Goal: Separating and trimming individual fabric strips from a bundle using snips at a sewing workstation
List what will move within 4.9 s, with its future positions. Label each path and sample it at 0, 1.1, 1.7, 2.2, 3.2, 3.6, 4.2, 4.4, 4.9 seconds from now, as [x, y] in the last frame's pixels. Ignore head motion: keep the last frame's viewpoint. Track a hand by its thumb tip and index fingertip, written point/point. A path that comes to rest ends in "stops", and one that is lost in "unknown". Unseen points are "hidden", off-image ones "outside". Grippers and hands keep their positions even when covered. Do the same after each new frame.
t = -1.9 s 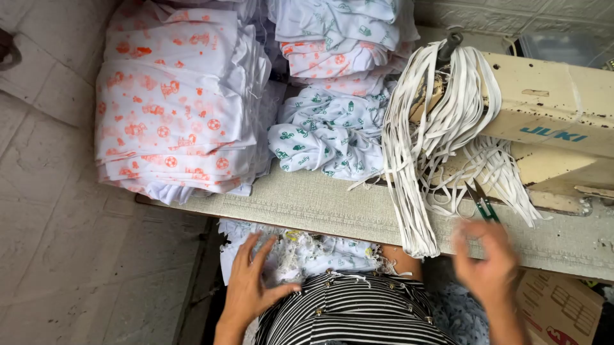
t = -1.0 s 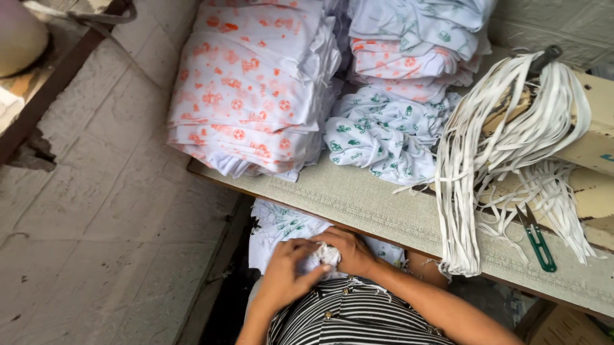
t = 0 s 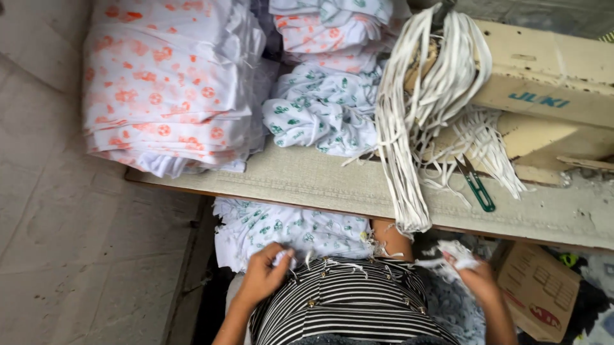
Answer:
small wad of white fabric trimmings: [285, 257] [373, 241] [451, 254] hidden hidden hidden hidden hidden hidden
left hand: [291, 254]/[294, 263] [389, 243]/[373, 242] [417, 269]/[423, 263] [283, 281]/[283, 266] [353, 250]/[358, 227] [376, 237]/[370, 216] [330, 233]/[320, 211] [225, 237]/[223, 231] [328, 241]/[329, 211]
right hand: [444, 258]/[450, 256] [375, 226]/[361, 229] [473, 252]/[467, 254] [421, 253]/[424, 263] [449, 264]/[434, 270] [415, 263]/[421, 276] [331, 208]/[326, 219] [328, 203]/[327, 215] [335, 207]/[325, 218]

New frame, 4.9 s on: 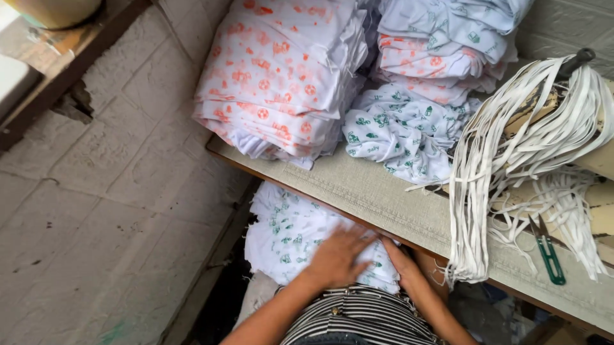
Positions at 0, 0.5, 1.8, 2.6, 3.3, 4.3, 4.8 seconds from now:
bundle of long white fabric strips: [494, 149] [494, 149] [495, 155] [510, 137] [498, 134] outside [552, 221]
left hand: [375, 262]/[380, 234] [285, 274]/[259, 243] [587, 94]/[578, 52] [595, 79]/[606, 43] [567, 17]/outside [478, 315]/[467, 298] [537, 267]/[530, 265]
right hand: [380, 232]/[366, 239] [376, 230]/[365, 240] [584, 86]/[605, 77] outside outside/[611, 46] unknown

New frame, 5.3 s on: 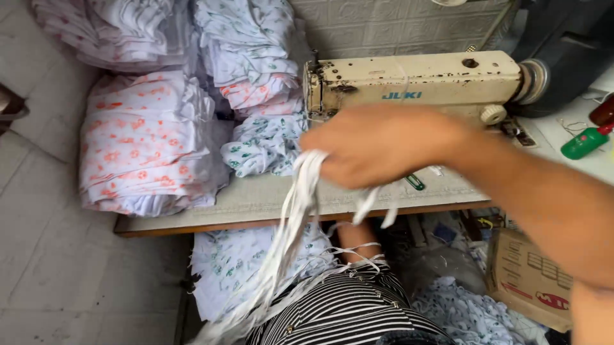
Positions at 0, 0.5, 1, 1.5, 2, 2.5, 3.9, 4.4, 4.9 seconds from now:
bundle of long white fabric strips: [288, 235] [268, 237] [260, 305] [250, 258] [243, 257] [261, 254] [242, 265] [252, 268] [251, 253]
left hand: outside/[120, 297] [293, 261]/[296, 215] outside [187, 282]/[191, 282] [242, 286]/[237, 281] [232, 316]/[231, 305] [290, 237]/[280, 237] [308, 238]/[299, 243] [299, 239]/[301, 234]
right hand: [331, 156]/[345, 170] [292, 214]/[298, 212] [321, 254]/[316, 252] [300, 245]/[298, 239] [282, 249]/[271, 237] [310, 244]/[308, 237] unknown

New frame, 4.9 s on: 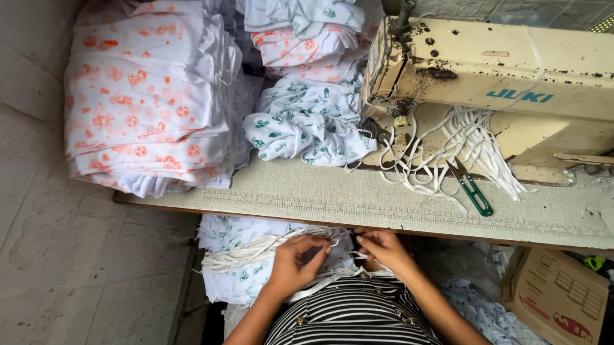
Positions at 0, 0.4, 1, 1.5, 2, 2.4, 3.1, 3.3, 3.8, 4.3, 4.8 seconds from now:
left hand: [328, 250]/[330, 244] [298, 248]/[300, 241] [344, 251]/[346, 248] [338, 266]/[342, 262] [314, 255]/[317, 251] [328, 258]/[332, 252] [307, 258]/[310, 253] [311, 260]/[316, 256] [327, 262]/[328, 260] [340, 261]/[344, 258] [322, 255]/[326, 254]
right hand: [358, 242]/[355, 240] [339, 248]/[339, 240] [355, 261]/[353, 253] [345, 264]/[345, 255] [331, 252]/[328, 246] [335, 259]/[331, 255] [329, 257]/[323, 246] [338, 257]/[334, 253] [358, 260]/[356, 252] [346, 260]/[341, 254] [359, 248]/[354, 241]

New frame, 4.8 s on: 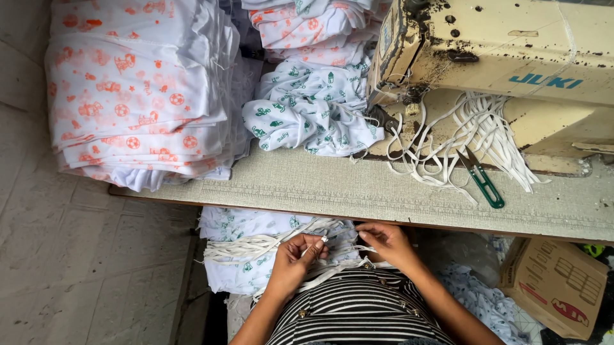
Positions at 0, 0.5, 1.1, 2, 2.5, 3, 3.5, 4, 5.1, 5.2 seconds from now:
left hand: [323, 244]/[328, 243] [344, 244]/[343, 243] [340, 253]/[343, 254] [315, 246]/[316, 242] [326, 255]/[330, 249] [319, 246]/[322, 243] [326, 246]/[326, 243] [338, 245]/[339, 244] [319, 247]/[323, 242] [313, 241]/[316, 236]
right hand: [361, 237]/[356, 230] [362, 251]/[359, 245] [346, 253]/[344, 248] [335, 246]/[332, 241] [332, 250]/[331, 249] [344, 235]/[340, 228] [344, 242]/[341, 235] [342, 256]/[338, 242] [331, 217]/[331, 206] [337, 225]/[338, 220]

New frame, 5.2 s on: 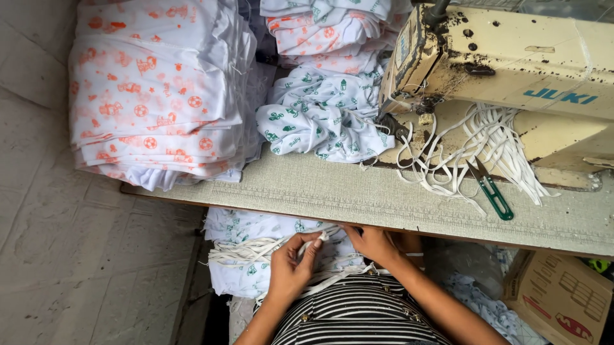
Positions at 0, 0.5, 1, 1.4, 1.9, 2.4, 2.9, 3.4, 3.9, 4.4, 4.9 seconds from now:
bundle of long white fabric strips: [267, 250] [275, 251] [271, 253] [268, 253] [274, 252] [276, 253] [258, 252] [274, 253] [274, 252] [272, 255] [280, 254]
left hand: [320, 246]/[323, 241] [343, 252]/[345, 249] [330, 244]/[333, 237] [328, 234]/[330, 229] [336, 245]/[339, 238] [337, 249]/[342, 245] [305, 238]/[309, 229] [338, 253]/[341, 246] [336, 254]/[339, 246] [342, 240]/[341, 233] [351, 248]/[353, 241]
right hand: [343, 231]/[344, 226] [349, 254]/[346, 250] [352, 229]/[364, 243] [345, 230]/[347, 224] [353, 260]/[346, 253] [344, 249]/[342, 246] [318, 256]/[318, 246] [350, 263]/[339, 253] [351, 250]/[347, 245] [358, 234]/[358, 234] [354, 257]/[354, 247]

